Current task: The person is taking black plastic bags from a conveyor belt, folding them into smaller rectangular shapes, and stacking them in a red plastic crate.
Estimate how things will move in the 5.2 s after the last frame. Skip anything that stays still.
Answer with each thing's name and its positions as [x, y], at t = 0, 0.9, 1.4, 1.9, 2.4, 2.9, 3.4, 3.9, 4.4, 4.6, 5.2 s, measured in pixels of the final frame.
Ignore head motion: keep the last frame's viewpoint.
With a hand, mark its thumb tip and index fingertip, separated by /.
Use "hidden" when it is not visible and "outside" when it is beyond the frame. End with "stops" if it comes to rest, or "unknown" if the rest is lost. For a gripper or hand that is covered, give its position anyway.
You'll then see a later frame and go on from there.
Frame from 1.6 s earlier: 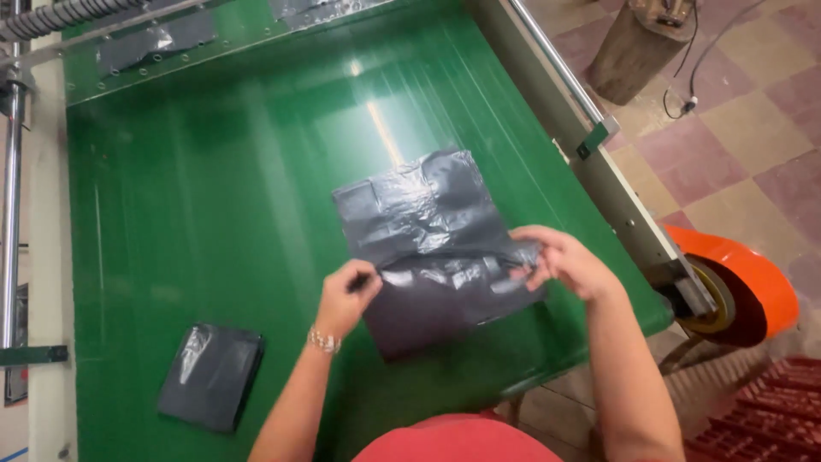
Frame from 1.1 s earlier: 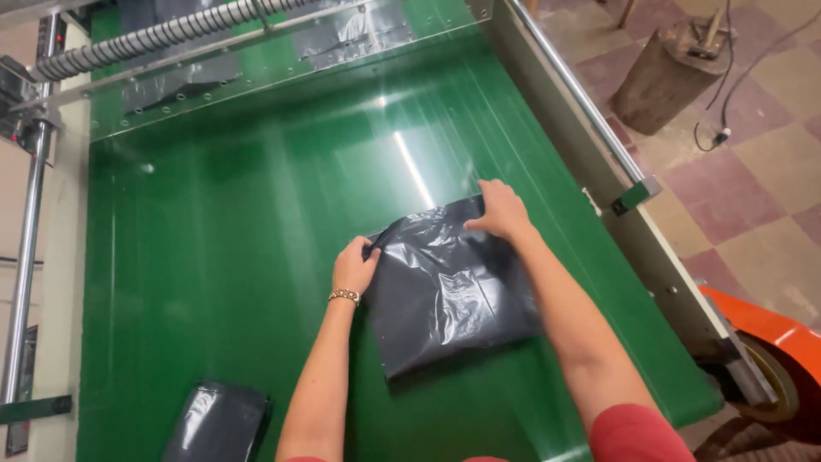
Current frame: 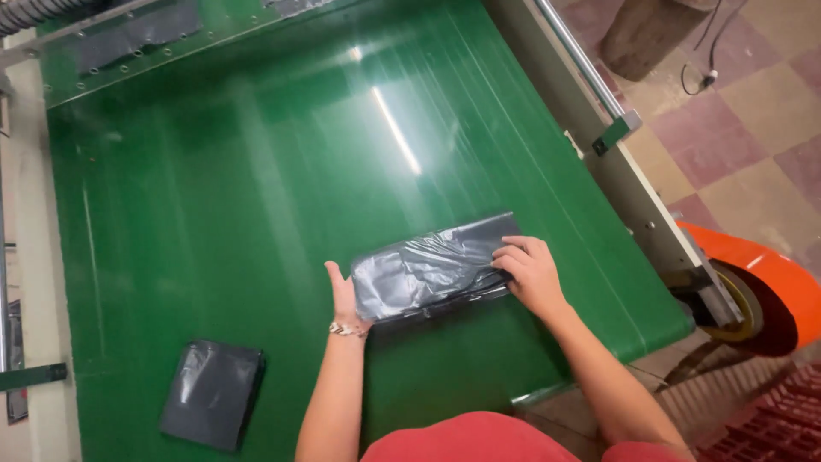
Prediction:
black plastic bag: [434, 268] [455, 284] [443, 285] [459, 284] [473, 287] [271, 372] [247, 365] outside outside outside outside
folded black plastic bag: [212, 394] [212, 394] [212, 394] [212, 394] [212, 394] [212, 394] [244, 449] outside outside outside outside
left hand: [333, 261]/[378, 250] [433, 354]/[428, 350] [418, 358]/[414, 358] [418, 269]/[417, 288] [444, 282]/[428, 274] [221, 381]/[199, 380] [223, 355]/[198, 353] outside outside outside outside
right hand: [505, 268]/[495, 265] [431, 353]/[424, 327] [429, 357]/[415, 316] [478, 307]/[473, 310] [492, 297]/[490, 297] [305, 370]/[305, 351] [261, 372]/[264, 362] outside outside outside outside

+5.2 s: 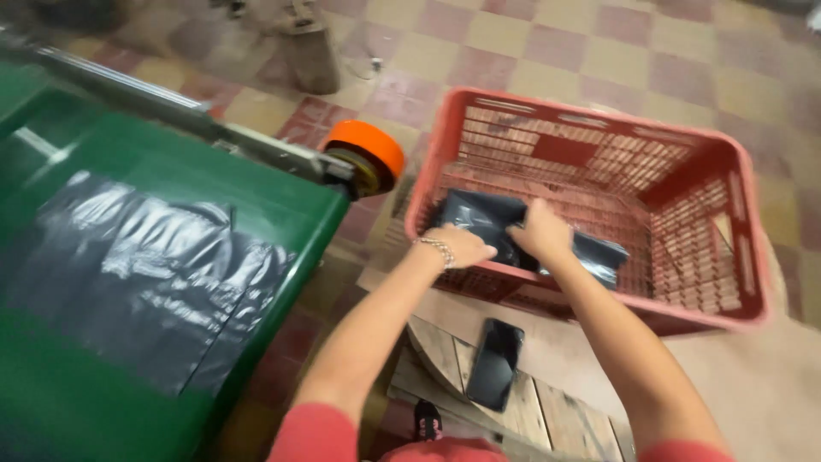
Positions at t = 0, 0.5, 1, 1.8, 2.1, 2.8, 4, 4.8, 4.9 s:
black plastic bag: [485, 225] [461, 229] [444, 226] stops
black plastic bag: [156, 276] [156, 276] [140, 276] [136, 269] [136, 273] [134, 272] [135, 284] [133, 266] [134, 266]
left hand: [496, 249]/[479, 252] [421, 261]/[414, 248] [234, 321]/[211, 305] [227, 327]/[201, 306] [236, 305]/[206, 290] [226, 292]/[195, 281] [8, 266]/[18, 263] [222, 298]/[219, 279] [233, 303]/[231, 286]
right hand: [509, 229]/[529, 216] [459, 207]/[456, 196] [251, 262]/[270, 251] [251, 252]/[265, 242] [227, 245]/[237, 244] [208, 260]/[218, 254] [193, 235]/[214, 233] [260, 278]/[269, 261] [266, 272]/[273, 253]

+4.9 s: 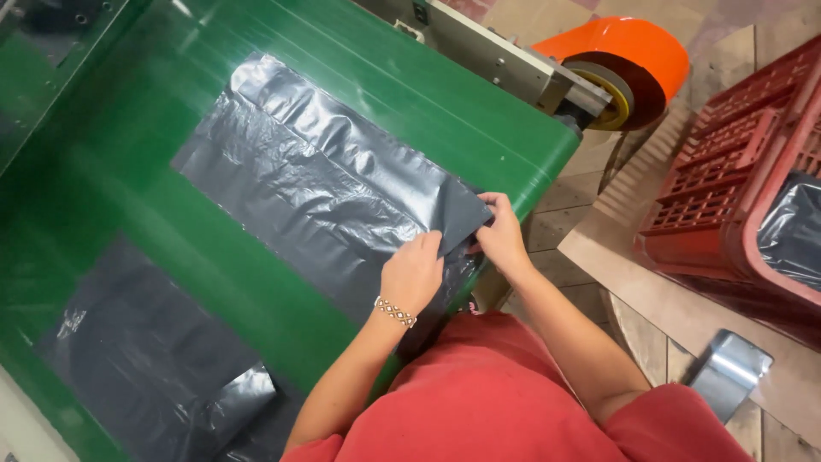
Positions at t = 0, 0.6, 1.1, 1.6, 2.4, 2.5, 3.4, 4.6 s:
black plastic bag: [331, 193] [332, 199] [326, 196] [304, 194] [320, 203] [324, 204] [330, 195] [320, 194]
left hand: [438, 257]/[437, 237] [442, 252]/[405, 217] [446, 313]/[413, 279] [348, 316]/[347, 316] [358, 337]/[352, 331] [338, 320]/[336, 321] [329, 285]/[312, 293] [317, 274]/[304, 277]
right hand: [474, 225]/[480, 200] [478, 203]/[507, 188] [452, 191]/[459, 170] [445, 205]/[441, 169] [412, 175]/[427, 176] [407, 175]/[420, 179] [376, 131]/[404, 134] [374, 145]/[386, 111]

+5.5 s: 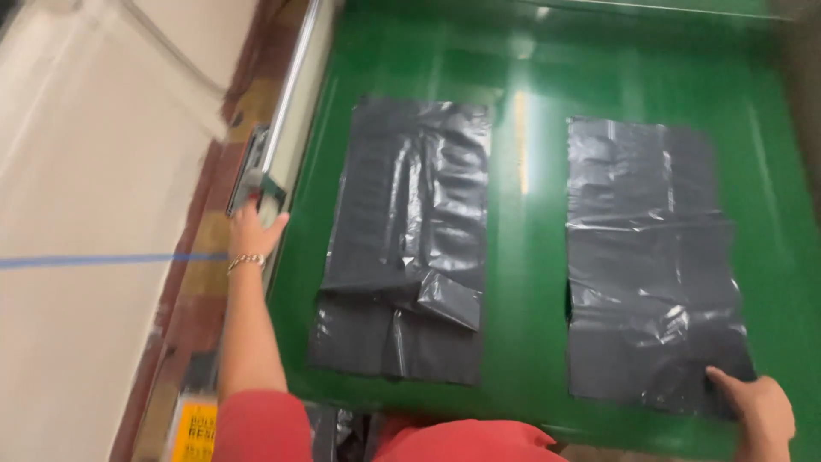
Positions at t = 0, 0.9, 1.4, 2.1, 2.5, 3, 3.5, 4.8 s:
black plastic bag: [654, 263] [624, 265] [625, 266] [661, 254] [669, 254] [643, 278] [590, 255] [619, 253]
left hand: [285, 216]/[255, 203] [452, 198]/[456, 194] [683, 233]/[690, 210] [703, 377]/[722, 321] [595, 377]/[608, 374] [569, 288]/[563, 277] [549, 205]/[531, 193] [398, 346]/[402, 313]
right hand: [704, 368]/[747, 397] [719, 386]/[747, 388] [716, 394]/[742, 388] [748, 391]/[787, 369] [770, 394]/[768, 370] [747, 343]/[761, 336] [681, 219]/[686, 220] [454, 322]/[455, 292]

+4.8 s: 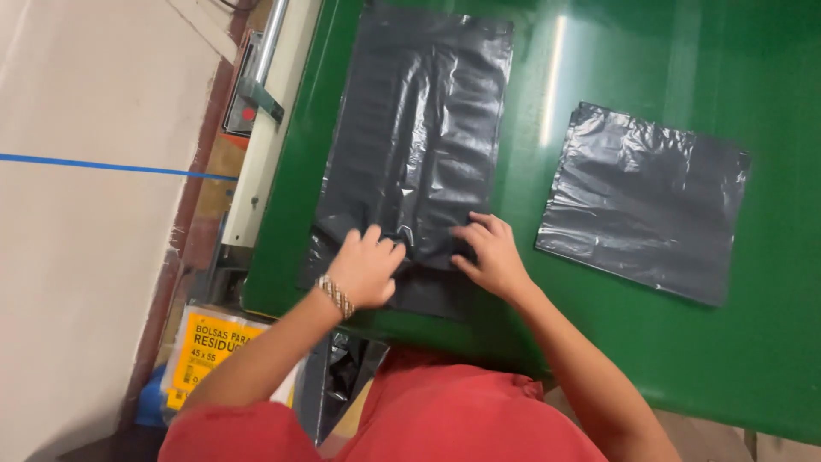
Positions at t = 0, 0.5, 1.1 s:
black plastic bag: [413, 160] [394, 159] [383, 165]
left hand: [392, 280]/[398, 248] [397, 326]/[401, 278] [391, 283]/[403, 271]
right hand: [452, 261]/[456, 231] [455, 320]/[448, 287] [467, 296]/[460, 249]

